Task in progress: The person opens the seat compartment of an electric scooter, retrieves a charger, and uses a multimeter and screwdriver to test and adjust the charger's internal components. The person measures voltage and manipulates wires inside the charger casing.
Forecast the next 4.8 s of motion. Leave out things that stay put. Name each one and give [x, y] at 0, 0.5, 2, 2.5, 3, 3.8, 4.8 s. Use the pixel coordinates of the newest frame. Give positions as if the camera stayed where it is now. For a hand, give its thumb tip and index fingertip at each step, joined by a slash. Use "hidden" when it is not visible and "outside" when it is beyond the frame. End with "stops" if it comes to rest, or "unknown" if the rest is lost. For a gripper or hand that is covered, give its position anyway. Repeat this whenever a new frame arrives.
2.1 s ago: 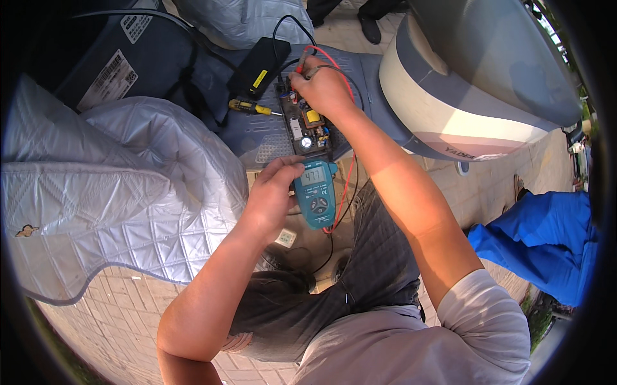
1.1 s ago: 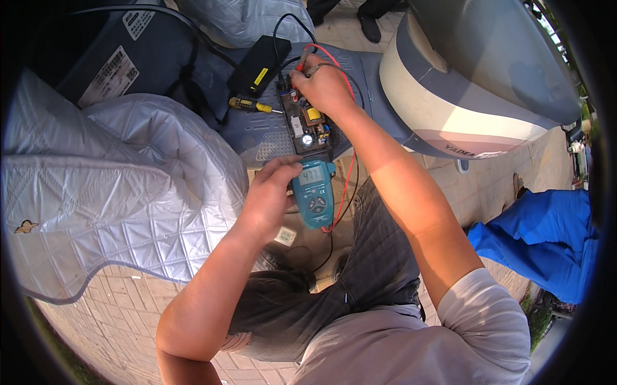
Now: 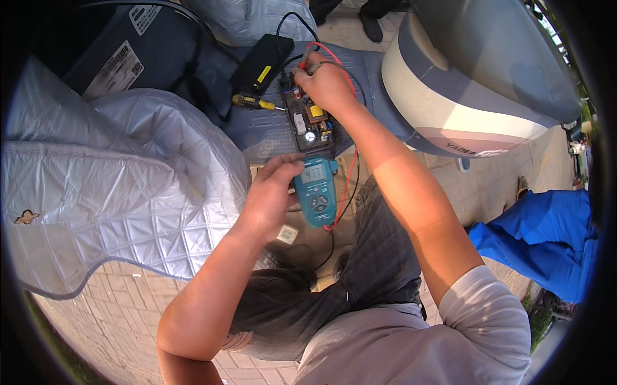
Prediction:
teal digital multimeter: [316, 193] [319, 191] [303, 192] [307, 190] [306, 186] [310, 185] [433, 195]
red and black test probes: [306, 62] [305, 64] [302, 65] [302, 65] [300, 65] [312, 51] [463, 192]
left hand: [296, 163]/[306, 158] [300, 162]/[308, 158] [307, 161]/[299, 128] [304, 157]/[297, 128] [301, 153]/[300, 127] [304, 150]/[301, 122] [302, 156]/[298, 153]
right hand: [294, 71]/[305, 69] [293, 73]/[304, 72] [292, 75]/[300, 71] [292, 73]/[299, 68] [292, 74]/[296, 70] [298, 59]/[310, 64] [444, 205]/[436, 200]

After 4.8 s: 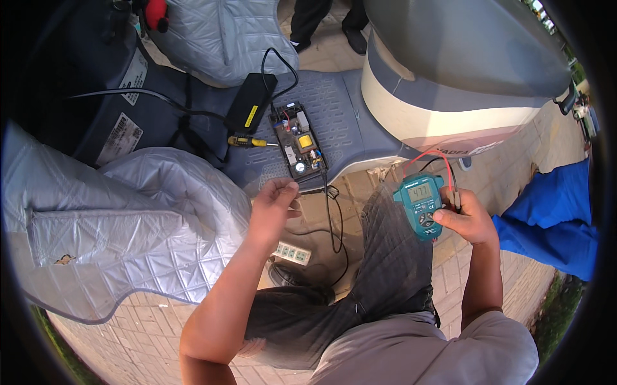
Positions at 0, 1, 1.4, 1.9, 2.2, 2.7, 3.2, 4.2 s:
teal digital multimeter: [422, 205] [331, 105] stops
open black charger with circuit board and cables: [298, 143] [299, 152] [310, 176] [320, 212] [328, 215] [320, 226] [320, 237] [325, 242]
red and black test probes: [454, 197] [349, 100] [324, 120] stops
left hand: [295, 186]/[293, 182] [291, 189]/[292, 179] [300, 231]/[298, 203] [296, 231]/[272, 193] [279, 216]/[275, 204] [252, 200]/[254, 192] [244, 178]/[254, 177] [267, 189]/[294, 192]
right hand: [435, 213]/[430, 208] [339, 108]/[350, 101] [346, 166]/[331, 137] [347, 215]/[330, 182] [353, 213]/[334, 179] [346, 218]/[324, 189] [339, 224]/[317, 198] [351, 215]/[322, 206]

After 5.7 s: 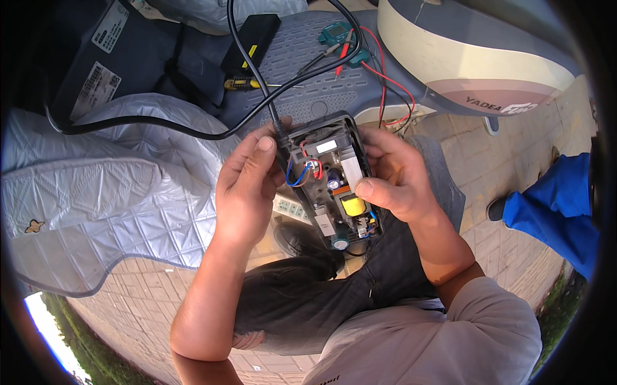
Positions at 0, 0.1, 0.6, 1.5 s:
left hand: [274, 142]/[287, 120] [296, 177]/[282, 118] [293, 177]/[279, 116] [315, 170]/[283, 120]

